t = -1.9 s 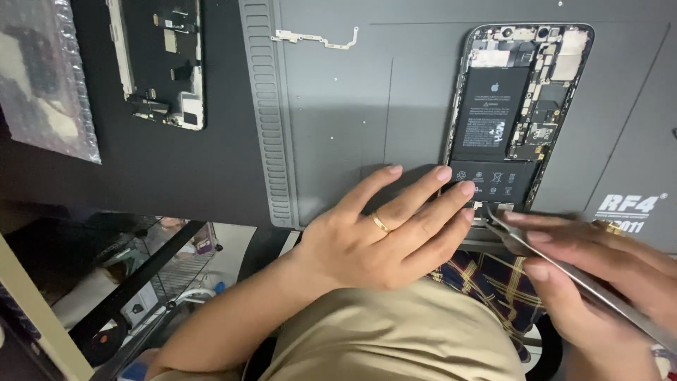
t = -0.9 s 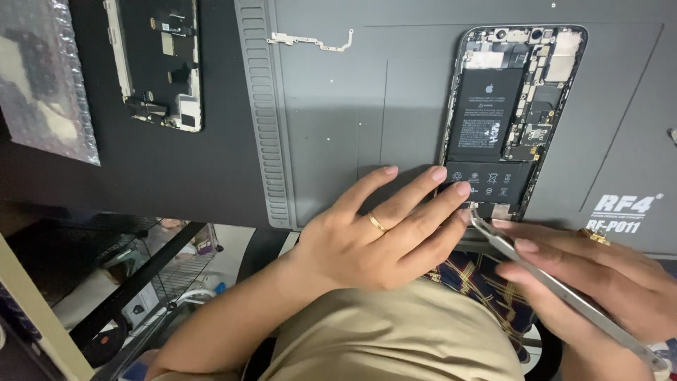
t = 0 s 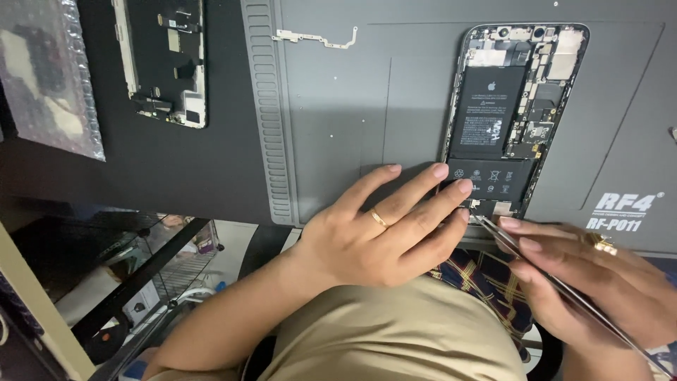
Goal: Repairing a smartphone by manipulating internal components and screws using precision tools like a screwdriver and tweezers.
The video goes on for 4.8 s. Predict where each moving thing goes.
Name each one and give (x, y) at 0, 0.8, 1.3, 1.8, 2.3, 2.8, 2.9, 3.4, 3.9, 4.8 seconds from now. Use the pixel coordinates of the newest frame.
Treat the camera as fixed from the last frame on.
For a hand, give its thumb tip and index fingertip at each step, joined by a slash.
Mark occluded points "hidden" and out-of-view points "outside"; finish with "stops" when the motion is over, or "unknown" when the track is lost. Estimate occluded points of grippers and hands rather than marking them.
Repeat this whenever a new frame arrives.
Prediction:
curved metal tweezers: (569, 294) (567, 293) (544, 301) (533, 297) (512, 303) (510, 296) (509, 297) (505, 295) (512, 300) (514, 300)
left hand: (459, 236)/(461, 214) (458, 235)/(461, 215) (459, 237)/(463, 211) (459, 235)/(463, 212) (459, 225)/(466, 208) stops
right hand: (524, 280)/(521, 237) (514, 268)/(521, 247) (490, 264)/(511, 259) (490, 265)/(499, 260) (485, 260)/(485, 263) (483, 256)/(484, 261) (482, 254)/(485, 260) (483, 254)/(484, 261) (484, 259)/(490, 265) (484, 261)/(492, 266)

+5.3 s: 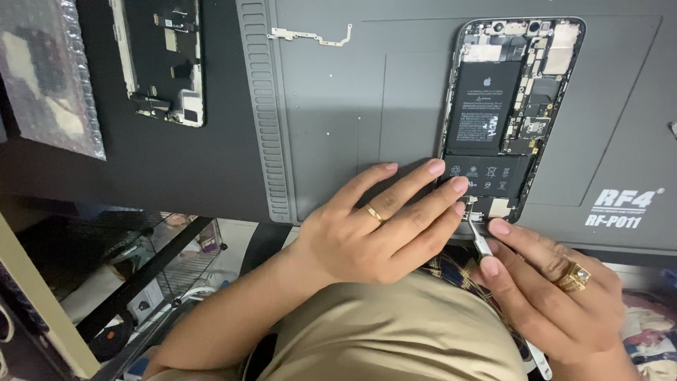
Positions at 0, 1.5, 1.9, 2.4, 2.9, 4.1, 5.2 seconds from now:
opened smartphone with exposed battery: (505, 119) (539, 202) (549, 201) (550, 202) (543, 198) (486, 163) (487, 162)
curved metal tweezers: (510, 300) outside outside outside outside (632, 337) (624, 339)
left hand: (455, 218)/(459, 204) (523, 278)/(558, 240) (545, 289)/(581, 235) (547, 300)/(569, 230) (533, 295)/(557, 230) (432, 243)/(439, 171) (459, 231)/(478, 195)
right hand: (483, 260)/(488, 266) outside/(675, 322) outside/(666, 323) outside/(643, 326) (615, 377)/(609, 338) (586, 318)/(580, 284) (553, 297)/(551, 269)

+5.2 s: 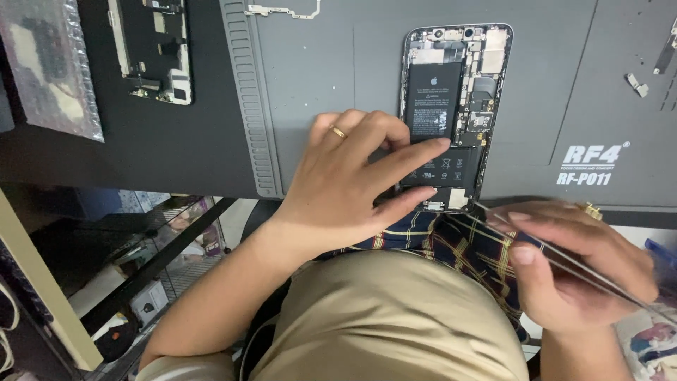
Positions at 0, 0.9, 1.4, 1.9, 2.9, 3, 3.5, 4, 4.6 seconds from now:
opened smartphone with exposed battery: (451, 119) (451, 121) (451, 121) (451, 121) (457, 118) (457, 116) (458, 104) stops
curved metal tweezers: (580, 271) (571, 280) (593, 277) (587, 262) (543, 231) (541, 234) (556, 223) (559, 231) (530, 260)
left hand: (429, 189)/(441, 147) (424, 205)/(433, 196) (423, 200)/(436, 196) (428, 204)/(432, 189) (425, 203)/(427, 185) (423, 205)/(426, 186) (418, 195)/(428, 174) (427, 203)/(430, 176) (420, 203)/(425, 178)
right hand: (514, 238)/(514, 216) (513, 248)/(512, 230) (549, 254)/(550, 230) (588, 240)/(562, 245) (500, 218)/(508, 214) (494, 220)/(507, 210) (556, 211)/(544, 210) (526, 219)/(569, 220) (489, 229)/(498, 213)

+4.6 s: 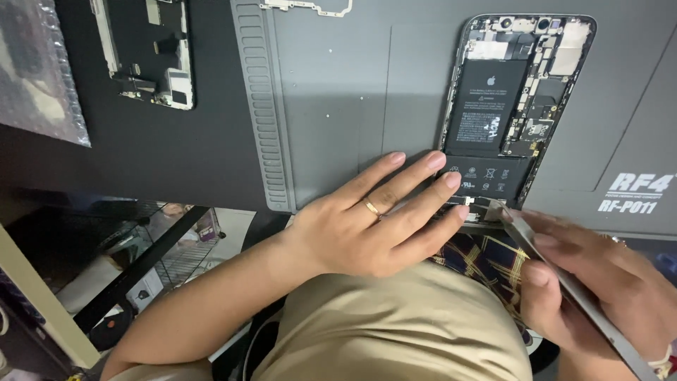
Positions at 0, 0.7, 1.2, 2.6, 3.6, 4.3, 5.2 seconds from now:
curved metal tweezers: (580, 298) (596, 283) (589, 286) (568, 290) (559, 292) stops
right hand: (534, 261)/(540, 239) (551, 273)/(553, 234) (534, 258)/(541, 240) (510, 253)/(514, 236) (528, 294)/(505, 239) (541, 298)/(507, 240) (501, 263)/(503, 236)

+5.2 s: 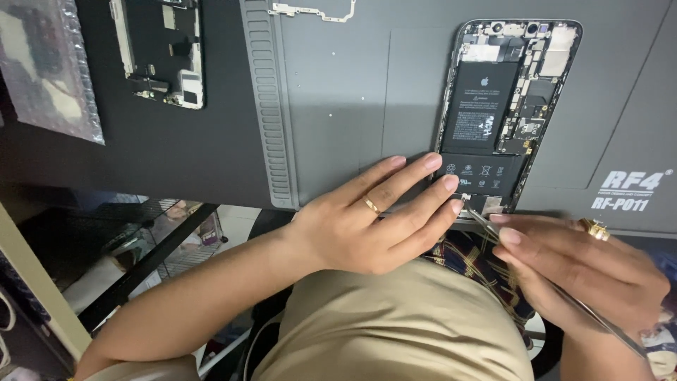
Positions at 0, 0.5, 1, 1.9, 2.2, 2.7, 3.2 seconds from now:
curved metal tweezers: (556, 287) (598, 284) (588, 279) (525, 293) (525, 294) (530, 298) (538, 300)
right hand: (498, 256)/(500, 230) (553, 251)/(551, 237) (529, 241)/(537, 222) (493, 243)/(494, 223) (492, 240)/(495, 224) (495, 241)/(493, 227) (502, 247)/(498, 225)

